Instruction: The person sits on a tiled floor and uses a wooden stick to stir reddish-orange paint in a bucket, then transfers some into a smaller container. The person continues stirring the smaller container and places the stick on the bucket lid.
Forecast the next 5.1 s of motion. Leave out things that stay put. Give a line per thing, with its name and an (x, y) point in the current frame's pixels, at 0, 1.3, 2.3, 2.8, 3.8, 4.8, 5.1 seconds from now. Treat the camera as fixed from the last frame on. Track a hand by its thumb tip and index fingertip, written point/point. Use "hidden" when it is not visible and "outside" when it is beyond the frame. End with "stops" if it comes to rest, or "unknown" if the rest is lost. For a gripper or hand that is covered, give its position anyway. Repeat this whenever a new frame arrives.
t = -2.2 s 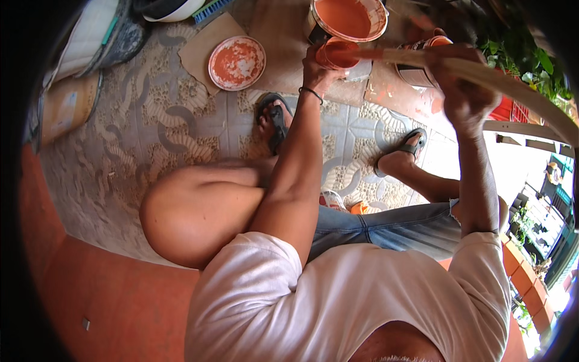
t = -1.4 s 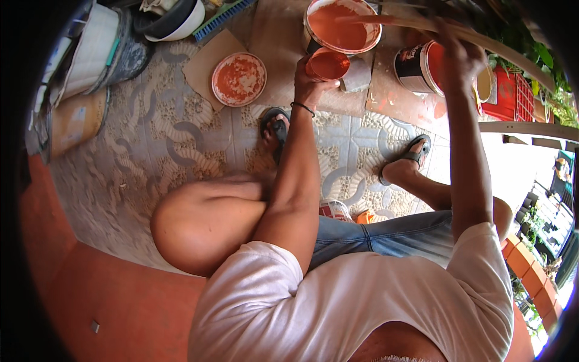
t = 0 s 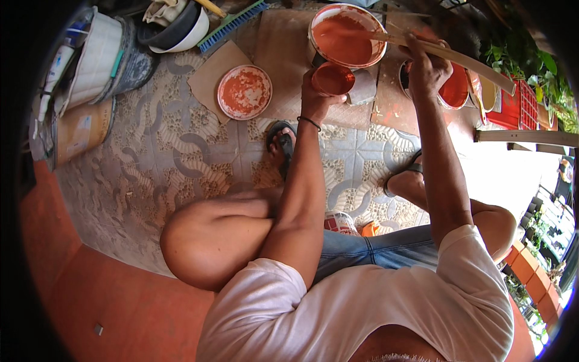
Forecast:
long beige hollow stirring stick: (420, 45) (423, 50) (411, 28) (421, 35) (409, 35) (412, 36) (419, 48)
right hand: (408, 39)/(415, 37) (436, 36)/(433, 38) (414, 22)/(416, 28) (417, 28)/(417, 33) (409, 32)/(413, 39) (402, 34)/(406, 30) (409, 40)/(422, 37)

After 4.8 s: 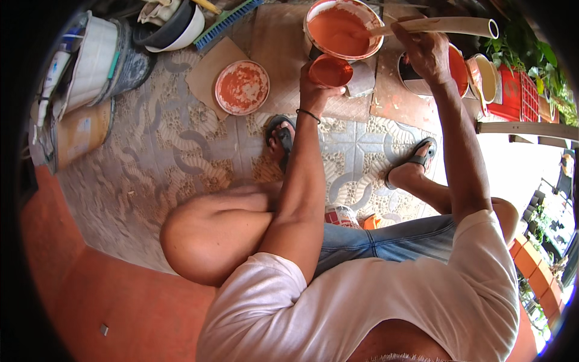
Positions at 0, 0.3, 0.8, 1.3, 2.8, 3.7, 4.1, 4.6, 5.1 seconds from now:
long beige hollow stirring stick: (409, 26) (417, 38) (409, 43) (411, 61) (387, 44) (390, 47) (395, 52) (393, 48) (401, 59)
right hand: (398, 24)/(402, 21) (406, 30)/(419, 27) (406, 33)/(407, 36) (447, 75)/(444, 76) (355, 56)/(361, 47) (359, 63)/(360, 53) (363, 65)/(365, 58) (367, 59)/(367, 50) (370, 66)/(369, 57)

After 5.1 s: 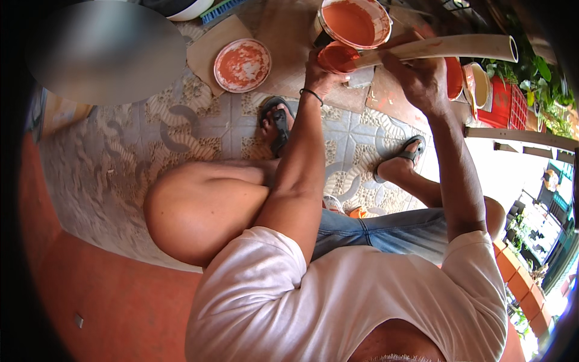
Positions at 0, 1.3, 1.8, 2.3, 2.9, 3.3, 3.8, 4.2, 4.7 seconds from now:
long beige hollow stirring stick: (412, 51) (410, 39) (420, 38) (421, 51) (437, 50) (441, 58) (426, 61) (432, 51) (429, 44)
right hand: (382, 53)/(382, 46) (397, 39)/(402, 32) (396, 41)/(399, 31) (385, 56)/(395, 47) (429, 44)/(434, 37) (443, 51)/(447, 45) (404, 61)/(403, 52) (419, 51)/(419, 43) (430, 39)/(424, 29)

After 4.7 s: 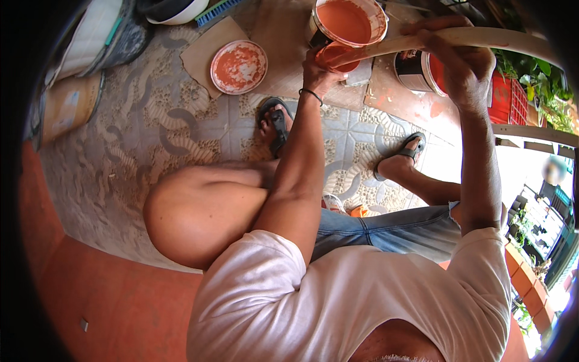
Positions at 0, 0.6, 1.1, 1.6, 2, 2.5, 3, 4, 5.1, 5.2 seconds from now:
long beige hollow stirring stick: (425, 40) (433, 47) (430, 47) (440, 53) (440, 54) (441, 57) (434, 78) (432, 4) (425, 14) (420, 20)
right hand: (426, 34)/(419, 24) (438, 39)/(435, 33) (437, 38)/(436, 34) (445, 42)/(444, 38) (447, 44)/(446, 41) (467, 50)/(466, 49) (479, 89)/(472, 89) outside (413, 9)/(423, 18) (417, 12)/(426, 23)

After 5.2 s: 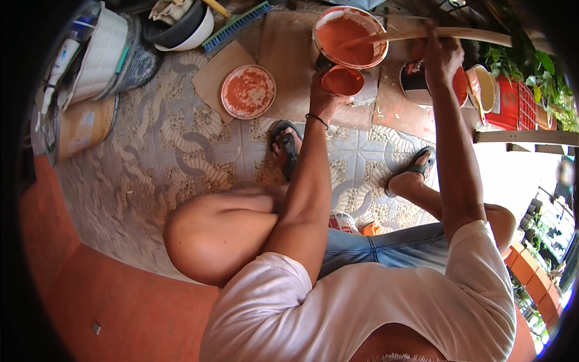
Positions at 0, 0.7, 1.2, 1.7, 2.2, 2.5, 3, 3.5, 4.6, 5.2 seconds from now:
long beige hollow stirring stick: (421, 33) (404, 23) (419, 45) (413, 46) (406, 28) (411, 36) (411, 39) (409, 38) (408, 37) (414, 29)
right hand: (416, 25)/(427, 36) (394, 28)/(399, 22) (425, 36)/(424, 37) (412, 34)/(412, 42) (381, 33)/(385, 22) (406, 23)/(410, 26) (409, 33)/(410, 39) (422, 28)/(423, 27) (409, 27)/(406, 25) (411, 25)/(413, 25)

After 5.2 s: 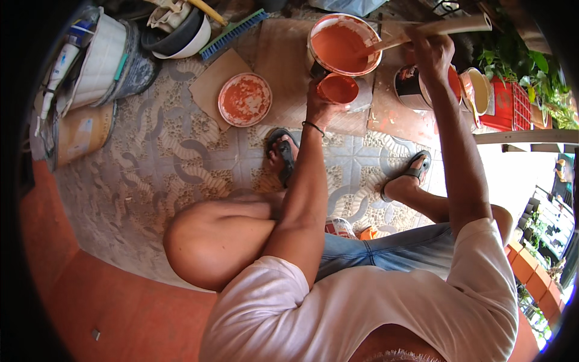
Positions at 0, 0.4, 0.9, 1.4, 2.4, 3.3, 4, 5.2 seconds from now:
long beige hollow stirring stick: (412, 34) (406, 60) (415, 77) (432, 88) (401, 73) (370, 87) (374, 73) (404, 86)
small orange paint cup: (337, 90) (340, 90) (344, 90) (342, 91) (337, 93) (332, 110) (332, 110) (331, 89)
left hand: (351, 107)/(337, 77) (349, 103)/(338, 76) (349, 106)/(339, 77) (348, 101)/(339, 76) (350, 106)/(339, 77) (295, 107)/(274, 94) outside (334, 107)/(322, 86)
right hand: (408, 30)/(410, 30) (420, 54)/(426, 56) (450, 90)/(447, 91) (477, 113)/(473, 110) (375, 81)/(382, 65) (349, 99)/(364, 87) (347, 91)/(358, 75) (373, 91)/(378, 85)

